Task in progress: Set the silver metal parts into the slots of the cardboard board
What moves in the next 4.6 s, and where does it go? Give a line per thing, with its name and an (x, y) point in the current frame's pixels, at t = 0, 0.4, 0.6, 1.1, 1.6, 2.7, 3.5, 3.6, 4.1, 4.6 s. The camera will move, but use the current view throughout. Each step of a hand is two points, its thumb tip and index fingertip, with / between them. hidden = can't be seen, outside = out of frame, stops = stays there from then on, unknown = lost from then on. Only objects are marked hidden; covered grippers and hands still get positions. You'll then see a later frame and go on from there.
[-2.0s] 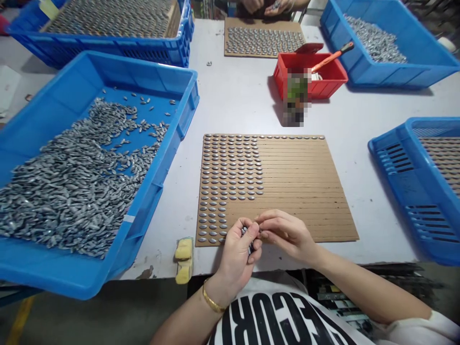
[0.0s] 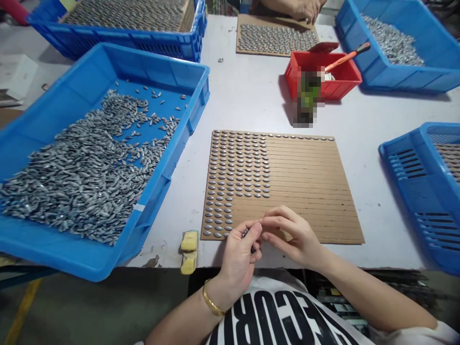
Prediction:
handful of silver metal parts: (248, 240) (249, 247) (242, 254) (240, 256) (237, 252) (248, 256) (247, 255) (246, 257) (244, 258) (247, 253)
silver oval metal part: (260, 225) (257, 220) (246, 206) (237, 198) stops
silver oval metal part: hidden hidden hidden hidden hidden (257, 232) (247, 203) (246, 201) stops
silver oval metal part: hidden hidden hidden hidden hidden hidden hidden hidden (248, 234) (259, 228)
left hand: (260, 223)/(260, 230) (251, 225)/(259, 221) (244, 234)/(247, 225) (239, 237)/(246, 235) (240, 234)/(242, 223) (254, 232)/(255, 234) (246, 235)/(251, 229) (246, 236)/(249, 235) (249, 237)/(251, 229) (252, 232)/(253, 229)
right hand: (268, 235)/(260, 226) (267, 229)/(255, 222) (257, 212)/(246, 209) (244, 207)/(238, 205) (251, 224)/(242, 219) (267, 234)/(259, 236) (254, 206)/(248, 207) (251, 204)/(246, 205) (256, 208)/(249, 205) (266, 229)/(263, 232)

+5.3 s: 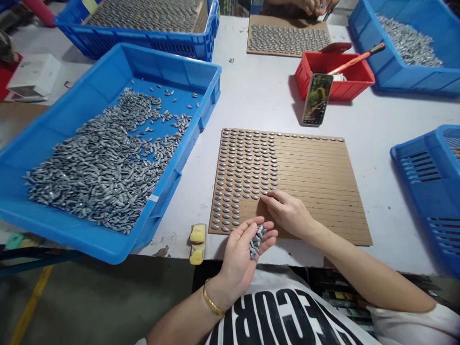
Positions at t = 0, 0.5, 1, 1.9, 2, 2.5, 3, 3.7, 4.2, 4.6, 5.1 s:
handful of silver metal parts: (257, 242) (259, 245) (265, 247) (268, 245) (268, 245) (262, 246) (255, 249) (210, 239) (232, 253) (231, 250) (237, 246)
silver oval metal part: hidden hidden (268, 226) (275, 199) stops
silver oval metal part: hidden hidden hidden hidden hidden (268, 225) (262, 228) (243, 202) stops
left hand: (257, 224)/(261, 221) (262, 225)/(266, 216) (273, 229)/(278, 223) (270, 227)/(272, 222) (271, 227)/(271, 225) (268, 226)/(270, 221) (265, 231)/(265, 231) (209, 221)/(215, 219) (236, 233)/(238, 230) (238, 230)/(239, 222) (247, 228)/(248, 231)
right hand: (272, 203)/(262, 200) (270, 232)/(259, 225) (280, 234)/(265, 225) (283, 203)/(274, 201) (281, 202)/(271, 200) (282, 210)/(273, 206) (274, 234)/(262, 230) (253, 208)/(243, 205) (250, 208)/(244, 207) (252, 208)/(243, 206) (259, 237)/(250, 238)

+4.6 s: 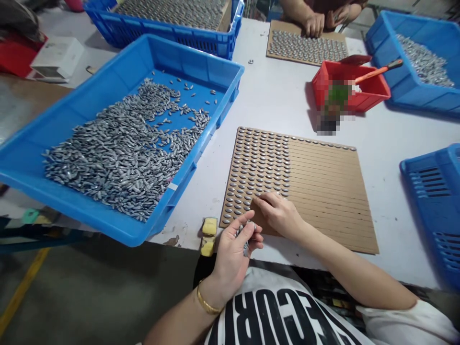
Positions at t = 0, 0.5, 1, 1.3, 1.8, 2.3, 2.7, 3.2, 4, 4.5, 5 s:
handful of silver metal parts: (244, 242) (250, 239) (260, 245) (259, 247) (257, 245) (264, 245) (272, 253) (264, 246) (275, 247) (269, 248) (263, 247)
silver oval metal part: hidden (264, 225) (264, 200) stops
silver oval metal part: hidden hidden hidden hidden (267, 228) (278, 205) (273, 201) stops
silver oval metal part: hidden hidden hidden hidden hidden hidden hidden (276, 226) (285, 204) stops
silver oval metal part: hidden hidden hidden hidden hidden hidden hidden hidden hidden (284, 229) (275, 225)
left hand: (253, 224)/(252, 217) (262, 223)/(261, 227) (263, 227)/(262, 227) (263, 226)/(266, 226) (267, 228)/(266, 229) (265, 227)/(268, 220) (279, 230)/(280, 234) (276, 227)/(271, 230) (280, 229)/(278, 227) (280, 230)/(280, 227) (273, 230)/(272, 229)
right hand: (264, 206)/(254, 203) (273, 232)/(265, 232) (271, 209)/(263, 203) (271, 208)/(264, 204) (278, 232)/(270, 230) (288, 211)/(279, 209) (282, 208)/(272, 205) (285, 231)/(279, 231) (295, 211)/(285, 208) (292, 210)/(281, 206) (282, 236)/(274, 227)

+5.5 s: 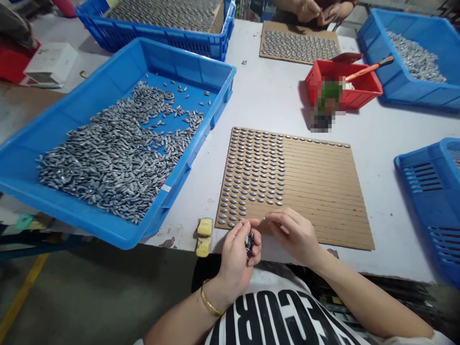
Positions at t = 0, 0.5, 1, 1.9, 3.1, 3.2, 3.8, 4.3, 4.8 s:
handful of silver metal parts: (249, 243) (238, 247) (235, 251) (238, 268) (241, 257) (240, 257) (256, 260) (254, 260) (259, 257)
silver oval metal part: (267, 218) (249, 204) stops
silver oval metal part: hidden hidden hidden hidden hidden hidden (291, 236) (260, 205) (259, 204)
left hand: (251, 223)/(257, 224) (238, 225)/(245, 229) (233, 229)/(241, 231) (240, 246)/(245, 248) (246, 237)/(247, 237) (247, 236)/(248, 236) (268, 245)/(262, 240) (262, 237)/(262, 245) (264, 238)/(266, 239)
right hand: (273, 224)/(265, 223) (258, 211)/(249, 208) (258, 211)/(249, 208) unknown

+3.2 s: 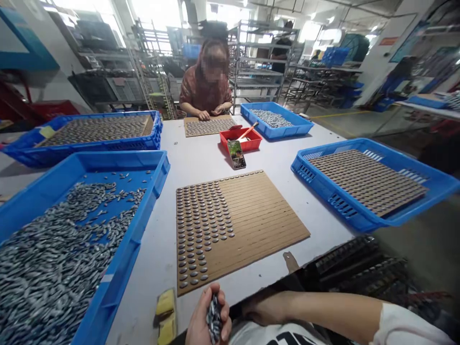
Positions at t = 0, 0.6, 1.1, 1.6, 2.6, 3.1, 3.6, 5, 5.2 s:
handful of silver metal parts: (213, 317) (224, 308) (224, 310) (227, 303) (212, 297) (217, 294) (225, 297) (231, 296) (232, 294)
silver oval metal part: hidden (245, 262) (219, 249) stops
silver oval metal part: hidden hidden hidden hidden (218, 272) (227, 254) (226, 244) stops
silver oval metal part: hidden hidden hidden hidden hidden hidden hidden (235, 256) (233, 242)
left hand: (214, 288)/(216, 288) (228, 284)/(227, 283) (223, 279)/(228, 288) (225, 280)/(230, 280) (218, 276)/(219, 273) (218, 276)/(220, 270) (223, 275)/(224, 274) (231, 276)/(233, 266) (231, 278)/(231, 270)
right hand: (254, 319)/(247, 325) (249, 266)/(245, 268) (224, 250)/(221, 253) (224, 249)/(223, 253) (226, 256)/(221, 256) (235, 256)/(231, 259) (234, 251)/(229, 252) (246, 258)/(235, 257) (244, 245)/(235, 246)

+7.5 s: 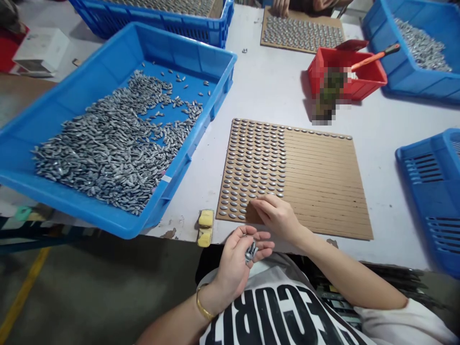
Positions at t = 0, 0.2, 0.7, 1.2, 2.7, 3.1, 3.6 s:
silver oval metal part: hidden hidden hidden (262, 230) (260, 201) stops
left hand: (253, 235)/(253, 233) (255, 233)/(255, 233) (253, 228)/(258, 236) (265, 233)/(263, 228) (263, 232)/(266, 228) (259, 227)/(258, 228) (270, 231)/(267, 232)
right hand: (259, 206)/(252, 206) (260, 205)/(252, 206) (268, 222)/(259, 219) (272, 238)/(265, 234) (267, 216)/(258, 206) (282, 224)/(273, 217) (278, 237)/(268, 229)

